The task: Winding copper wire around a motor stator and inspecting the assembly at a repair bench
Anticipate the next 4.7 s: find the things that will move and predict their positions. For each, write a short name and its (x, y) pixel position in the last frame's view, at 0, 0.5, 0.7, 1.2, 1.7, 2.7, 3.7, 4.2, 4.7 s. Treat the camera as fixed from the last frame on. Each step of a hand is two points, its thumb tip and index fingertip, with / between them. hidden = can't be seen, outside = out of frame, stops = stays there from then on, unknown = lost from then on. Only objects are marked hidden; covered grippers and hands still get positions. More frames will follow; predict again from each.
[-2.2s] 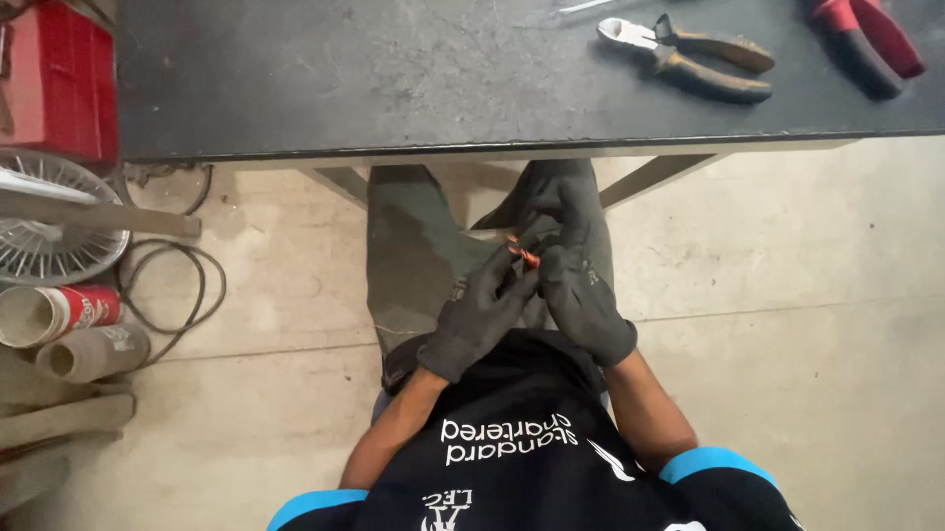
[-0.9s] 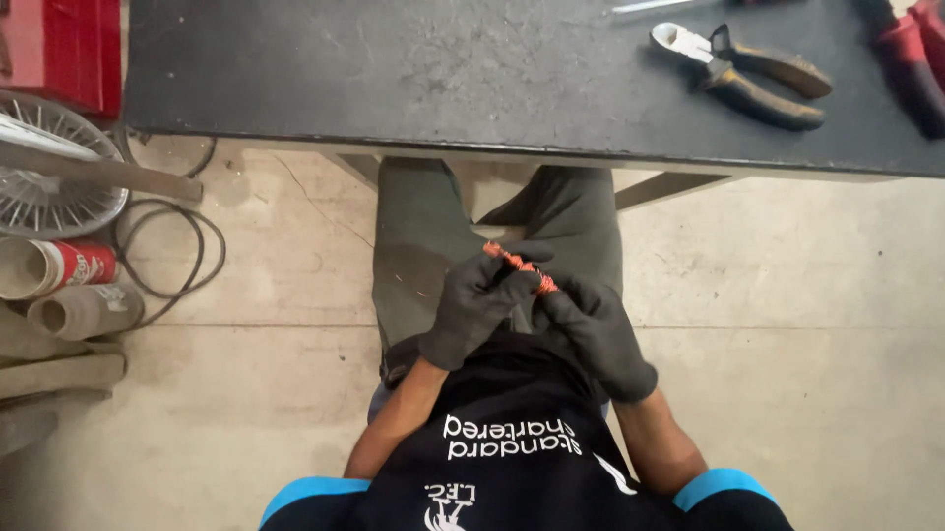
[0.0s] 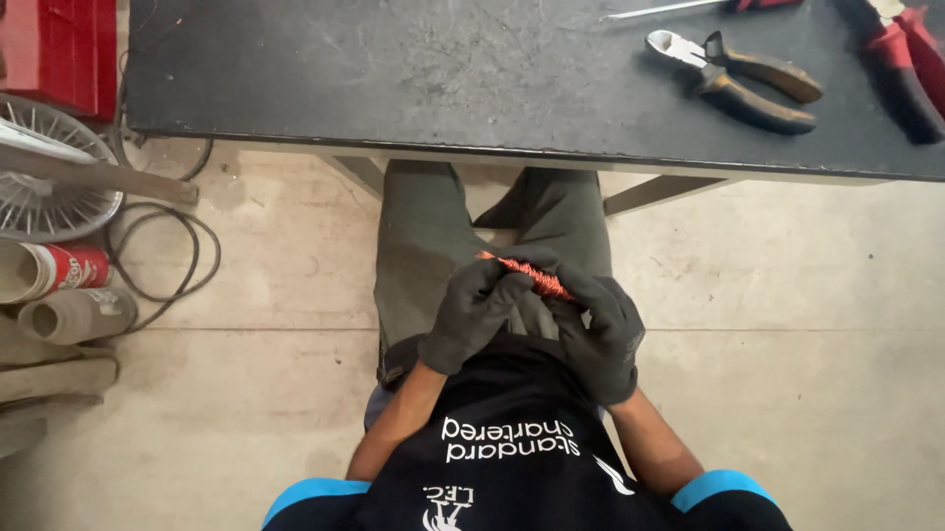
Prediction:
spindle-shaped coil of copper wire: (532, 274) (529, 285) (536, 274) (528, 273) (501, 237) (510, 259) (504, 255) (507, 264) (511, 265)
left hand: (544, 268)/(528, 298) (541, 288)/(539, 291) (537, 279)/(537, 264) (540, 282)/(503, 281) (533, 250)/(512, 240) (557, 282)/(548, 308) (530, 279)/(534, 290) (538, 293)/(531, 319) (534, 288)/(532, 314)
right hand: (548, 292)/(564, 264) (559, 279)/(553, 310) (561, 290)/(565, 277) (551, 292)/(556, 233) (546, 279)/(567, 273) (552, 305)/(541, 307) (555, 308)/(537, 325) (541, 317)/(539, 312) (544, 322)/(539, 313)

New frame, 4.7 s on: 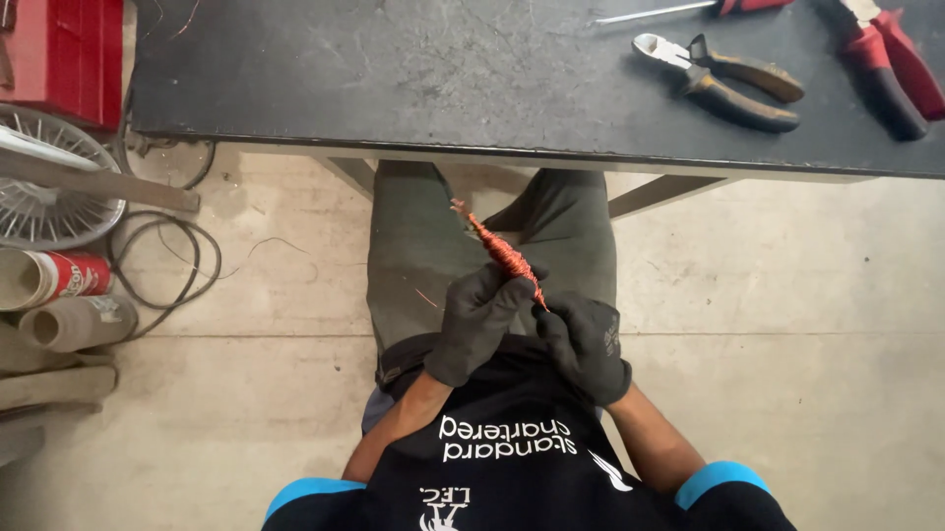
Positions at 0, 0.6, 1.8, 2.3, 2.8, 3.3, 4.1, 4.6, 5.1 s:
spindle-shaped coil of copper wire: (506, 257) (504, 263) (507, 261) (496, 259) (500, 262) (492, 269) (485, 263) (482, 261) (482, 254)
left hand: (529, 277)/(527, 303) (532, 281)/(536, 293) (526, 288)/(522, 309) (510, 274)/(510, 313) (525, 290)/(526, 315) (517, 292)/(520, 316) (504, 276)/(506, 296) (504, 283)/(501, 310) (497, 273)/(497, 297)
right hand: (540, 313)/(535, 305) (561, 303)/(535, 323) (537, 327)/(535, 348) (561, 312)/(557, 332) (546, 307)/(565, 338) (551, 300)/(533, 328) (519, 313)/(527, 309) (523, 320)/(529, 303) (529, 328)/(532, 338)

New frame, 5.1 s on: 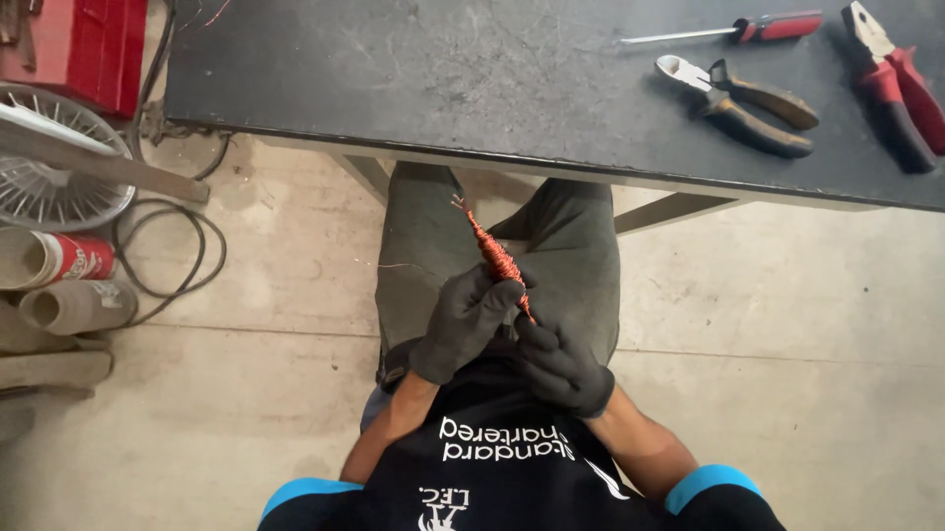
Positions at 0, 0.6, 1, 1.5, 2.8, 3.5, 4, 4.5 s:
spindle-shaped coil of copper wire: (498, 258) (485, 261) (459, 255) (423, 245) (418, 250) (474, 274) (510, 301) (510, 299)
left hand: (513, 277)/(511, 300) (507, 278)/(509, 293) (483, 270)/(488, 285) (442, 257)/(448, 273) (383, 235)/(372, 238) (410, 292)/(413, 282) (531, 338)/(535, 319) (533, 321)/(530, 321)
right hand: (539, 334)/(541, 344) (553, 317)/(560, 333) (508, 294)/(520, 316) (478, 291)/(486, 286) (469, 269)/(464, 312) (536, 302)/(521, 339) (569, 323)/(572, 366) (567, 331)/(561, 353)

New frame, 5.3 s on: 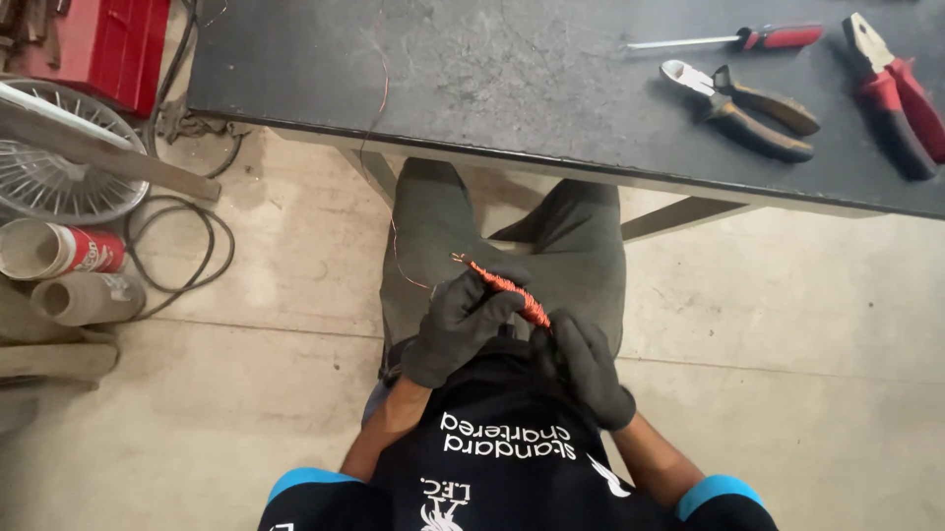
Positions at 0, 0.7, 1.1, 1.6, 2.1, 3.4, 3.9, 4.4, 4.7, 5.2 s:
spindle-shaped coil of copper wire: (511, 292) (514, 292) (514, 294) (514, 297) (522, 300) (528, 299) (533, 302) (524, 295) (520, 287) (513, 283)
left hand: (518, 288)/(509, 306) (513, 270)/(508, 300) (506, 261)/(502, 296) (496, 263)/(505, 274) (512, 270)/(508, 308) (502, 266)/(517, 279) (515, 275)/(523, 276) (501, 257)/(506, 261) (485, 251)/(493, 258) (493, 245)/(497, 244)
right hand: (549, 329)/(545, 320) (553, 323)/(547, 319) (548, 316)/(554, 348) (565, 311)/(570, 346) (567, 321)/(583, 356) (554, 336)/(558, 326) (573, 313)/(587, 359) (575, 320)/(577, 363) (544, 324)/(542, 319) (544, 321)/(542, 357)

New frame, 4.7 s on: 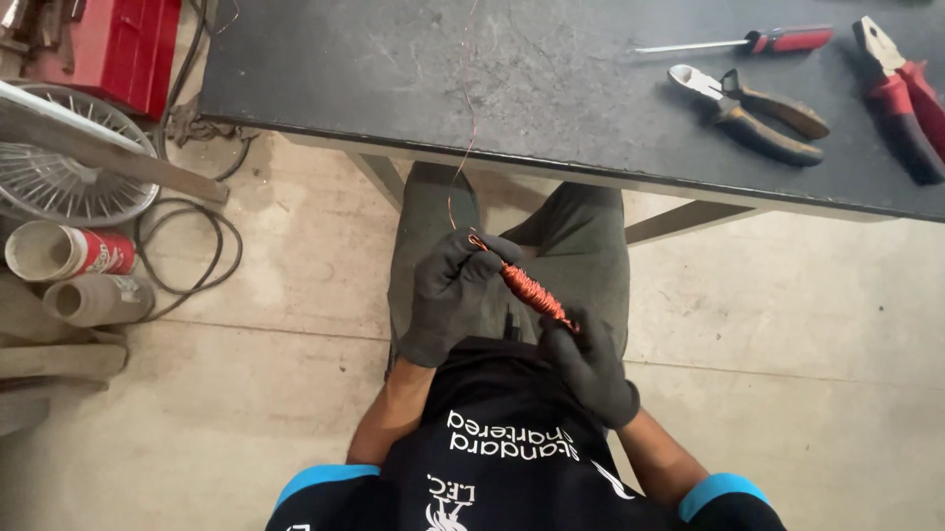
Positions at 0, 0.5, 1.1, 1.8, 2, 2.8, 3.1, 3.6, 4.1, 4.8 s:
spindle-shaped coil of copper wire: (527, 288) (520, 283) (510, 280) (515, 283) (509, 271) (494, 264) (488, 255) (483, 253) (490, 241) (490, 252)
left hand: (493, 252)/(500, 258) (500, 245)/(504, 245) (487, 240)/(499, 252) (478, 234)/(497, 247) (468, 228)/(482, 238) (464, 216)/(479, 227) (453, 211)/(476, 223) (450, 201)/(476, 212) (457, 197)/(477, 211) (461, 206)/(477, 214)
right hand: (551, 325)/(548, 320) (551, 322)/(549, 358) (542, 316)/(529, 348) (566, 325)/(566, 337) (540, 310)/(541, 316) (520, 289)/(535, 330) (516, 306)/(515, 324) (517, 301)/(504, 314) (520, 277)/(521, 268) (529, 288)/(523, 315)

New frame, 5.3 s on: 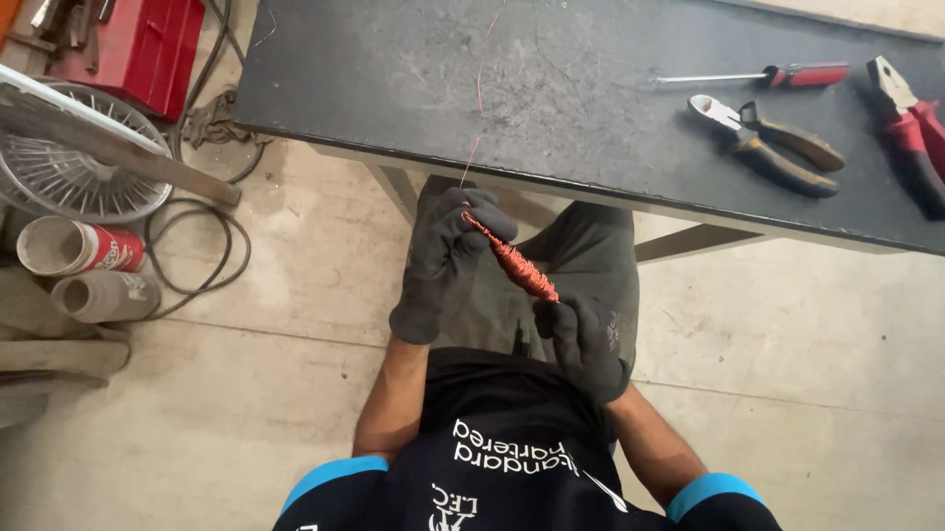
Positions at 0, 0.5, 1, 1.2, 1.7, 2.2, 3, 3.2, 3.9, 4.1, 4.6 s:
spindle-shaped coil of copper wire: (517, 265) (518, 254) (516, 249) (514, 250) (510, 223) (513, 204) (524, 183) (523, 172) (518, 147) (521, 139) (520, 115)
left hand: (487, 228)/(501, 220) (490, 224)/(502, 209) (488, 216)/(506, 206) (477, 211)/(499, 202) (463, 188)/(478, 186) (469, 158)/(481, 159) (476, 129)/(488, 139) (468, 123)/(484, 128) (465, 103)/(481, 109) (464, 91)/(482, 97) (457, 73)/(477, 81)
right hand: (556, 299)/(543, 308) (551, 298)/(543, 292) (550, 283)/(542, 286) (558, 290)/(541, 286) (546, 273)/(546, 263) (559, 244)/(561, 236) (582, 209)/(606, 257) (570, 215)/(563, 219) (576, 186)/(587, 215) (577, 163)/(587, 212) (575, 150)/(573, 197)

